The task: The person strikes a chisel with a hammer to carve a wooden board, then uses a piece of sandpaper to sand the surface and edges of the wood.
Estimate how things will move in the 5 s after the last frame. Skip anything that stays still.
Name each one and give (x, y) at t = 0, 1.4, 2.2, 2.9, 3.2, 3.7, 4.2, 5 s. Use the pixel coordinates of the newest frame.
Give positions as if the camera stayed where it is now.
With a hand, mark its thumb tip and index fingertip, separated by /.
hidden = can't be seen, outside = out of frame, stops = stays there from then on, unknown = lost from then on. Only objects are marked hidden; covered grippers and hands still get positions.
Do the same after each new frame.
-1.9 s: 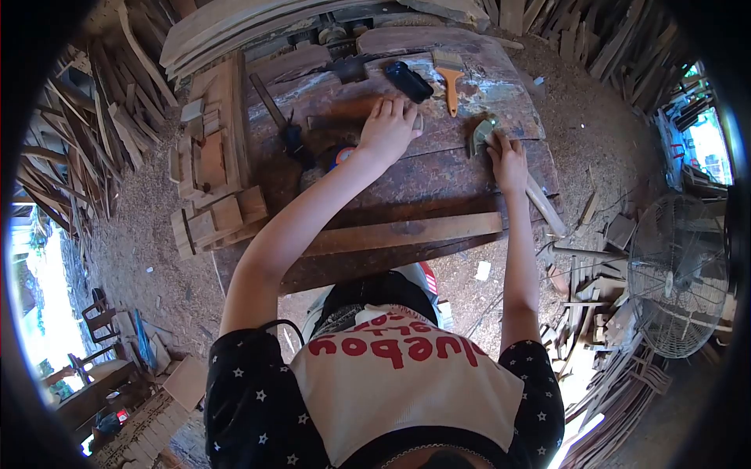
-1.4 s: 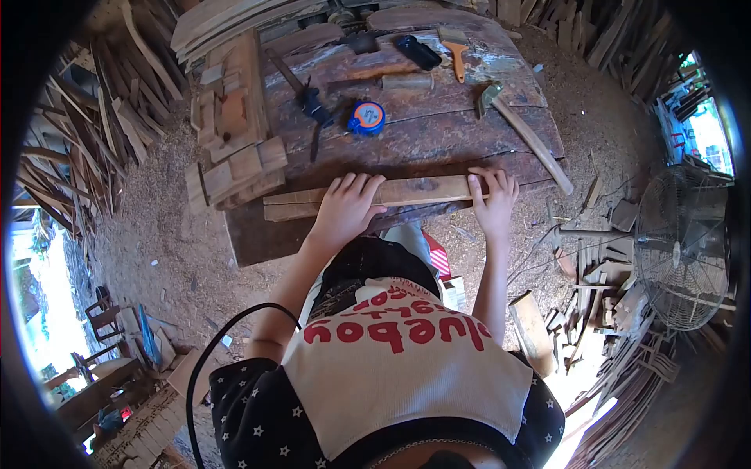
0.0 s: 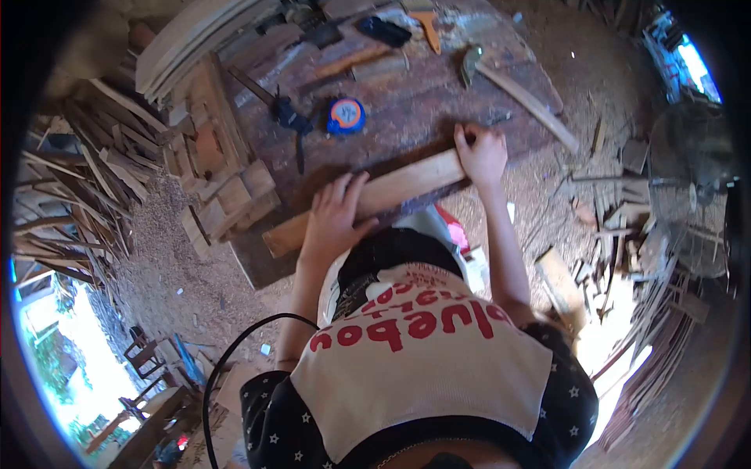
green-backed sandpaper: hidden hidden (392, 286) (392, 286) (392, 286) (393, 282) (388, 292) (401, 381)
long wooden board: (381, 193) (385, 193) hidden hidden hidden hidden hidden (394, 327)
left hand: (373, 222)/(364, 174) (348, 231)/(345, 191) (244, 321)/(247, 311) (351, 300)/(351, 299) (388, 294)/(381, 290) (389, 285)/(385, 282) (387, 293)/(381, 283) (397, 379)/(399, 364)
right hand: (459, 128)/(467, 137) (424, 289)/(437, 280) (395, 330)/(408, 322) (390, 361)/(394, 360) (408, 349)/(410, 346) (406, 335)/(408, 333) (405, 355)/(406, 352) (401, 404)/(401, 379)

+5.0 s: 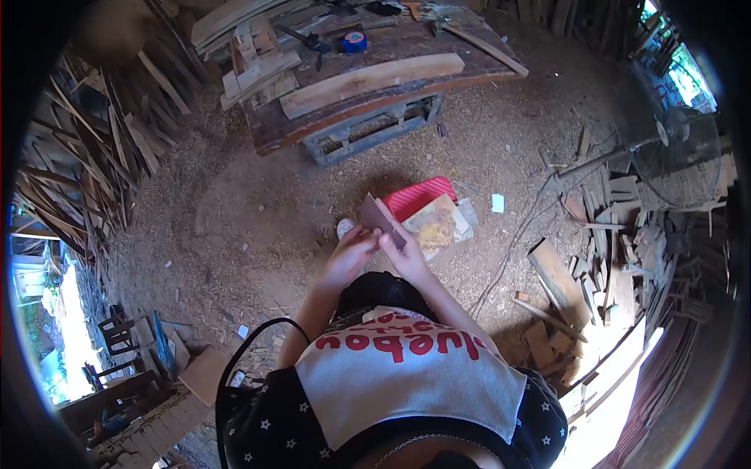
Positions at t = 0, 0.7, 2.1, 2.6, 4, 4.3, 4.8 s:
green-backed sandpaper: (381, 220) (407, 58) (436, 50) (451, 51) (422, 65) stops
long wooden board: (373, 80) (350, 53) (369, 62) (371, 65) (431, 67) stops
left hand: (377, 232)/(380, 222) (339, 85)/(332, 70) (349, 91)/(338, 73) (351, 90)/(338, 73) (405, 88)/(419, 67) stops
right hand: (379, 237)/(381, 205) (409, 73)/(408, 60) (434, 56)/(435, 60) (442, 55)/(445, 62) (452, 231)/(444, 244) (443, 230)/(435, 242) (460, 223)/(448, 232)

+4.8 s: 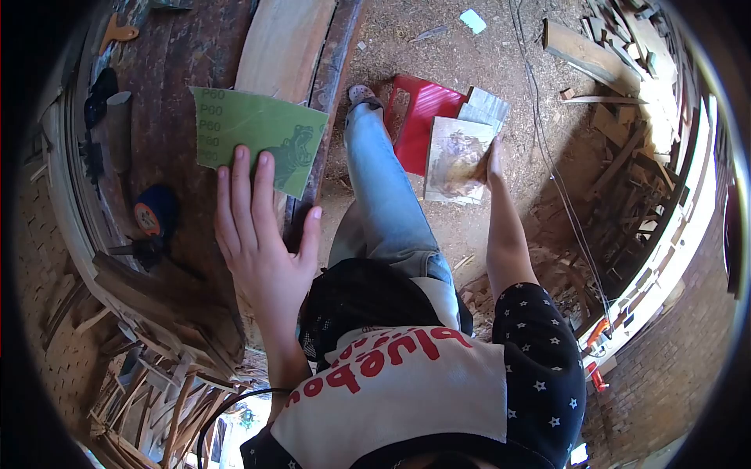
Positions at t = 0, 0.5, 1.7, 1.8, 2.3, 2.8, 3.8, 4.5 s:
stained square wooden block: (458, 161) (451, 161) (427, 158) (427, 159) (441, 156) (445, 151) (461, 153) (460, 154)
thin grey wooden slat: (482, 113) (473, 111) (453, 111) (454, 111) (459, 106) (459, 97) stops
right hand: (496, 136)/(484, 141) (488, 138)/(475, 139) (463, 137)/(467, 145) (466, 140)/(466, 150) (473, 135)/(483, 142) (434, 125)/(486, 115) (433, 128)/(448, 101) (432, 126)/(452, 105)

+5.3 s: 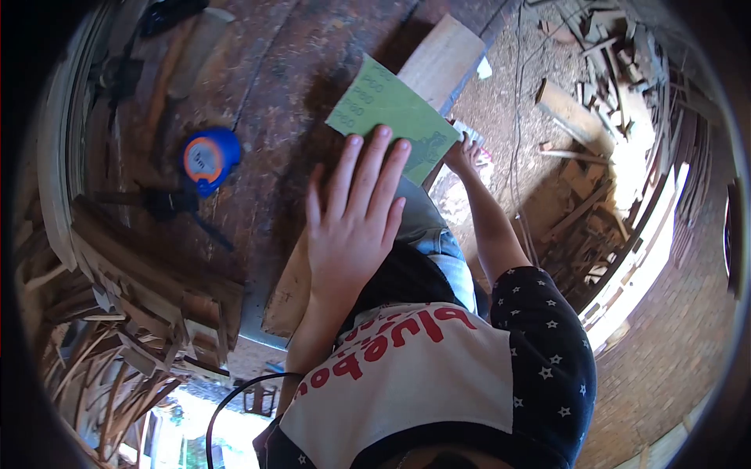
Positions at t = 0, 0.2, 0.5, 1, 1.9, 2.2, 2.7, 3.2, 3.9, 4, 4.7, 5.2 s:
green-backed sandpaper: (391, 120) (387, 121) (383, 118) (374, 117) (300, 263) (398, 110) (432, 66) (401, 88) (317, 220) (284, 311) (329, 211) (315, 234)
long wooden board: (370, 164) (370, 164) (334, 217) (347, 199) (315, 158) (328, 153) (345, 128) (353, 135) (345, 118) stops
left hand: (397, 200)/(399, 144) (394, 202)/(395, 148) (398, 180)/(394, 137) (397, 146)/(389, 110) (341, 245)/(314, 243) (434, 124)/(418, 107) (497, 78)/(462, 56) (463, 84)/(433, 67) (362, 205)/(343, 200) (299, 290)/(292, 285) (382, 186)/(367, 185) (367, 216)/(355, 215)
right hand: (438, 148)/(464, 135) (499, 97)/(514, 86) (414, 30)/(413, 25) (401, 23)/(412, 39) (402, 36)/(423, 46) (431, 12)/(437, 23) outside outside outside stops

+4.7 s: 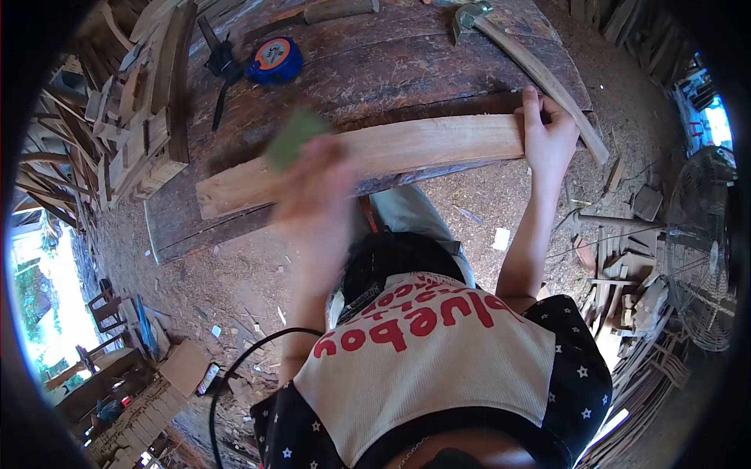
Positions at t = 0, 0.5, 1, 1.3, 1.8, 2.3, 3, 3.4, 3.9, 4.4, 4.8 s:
green-backed sandpaper: (300, 141) (275, 151) (254, 159) (241, 165) (234, 166) (211, 177) (268, 198) (382, 172) (380, 176) (384, 183) (376, 186)
left hand: (349, 164)/(341, 155) (317, 177)/(310, 176) (296, 179)/(285, 178) (267, 189)/(259, 183) (262, 181)/(249, 184) (233, 189)/(229, 187) (212, 216)/(252, 203) (368, 199)/(379, 202) (373, 208)/(344, 141) (359, 187)/(352, 168) (364, 183)/(350, 174)
right hand: (525, 89)/(521, 109) (527, 89)/(522, 109) (527, 89)/(523, 108) (528, 88)/(522, 107) (528, 88)/(523, 108) (530, 88)/(524, 105) (330, 189)/(329, 115) (382, 206)/(392, 122) (405, 184)/(394, 145) (388, 179)/(379, 162) (382, 186)/(368, 169)

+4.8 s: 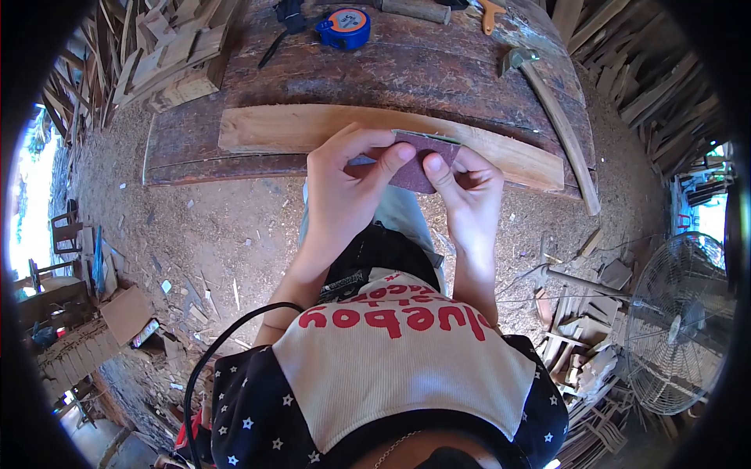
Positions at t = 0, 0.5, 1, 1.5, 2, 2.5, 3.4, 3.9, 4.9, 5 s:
green-backed sandpaper: (420, 161) (486, 164) (503, 159) (539, 166) (532, 163) (532, 158) (544, 159) (526, 153) (499, 150) (461, 150)
long wooden board: (393, 134) (393, 134) (397, 140) (399, 142) stops
left hand: (411, 154)/(397, 143) (417, 174)/(397, 131) (392, 160)/(362, 107) (388, 159)/(367, 105) (396, 161)/(365, 106) (395, 160)/(366, 107) (396, 158)/(370, 106) (397, 159)/(369, 107) (390, 155)/(373, 105) (396, 160)/(372, 107)
right hand: (428, 161)/(418, 144) (506, 167)/(499, 153) (477, 179)/(494, 156) (528, 169)/(533, 156) (511, 167)/(525, 155) (525, 181)/(519, 147) (538, 172)/(537, 151) (506, 162)/(517, 145) (483, 170)/(483, 145) (446, 172)/(447, 142)

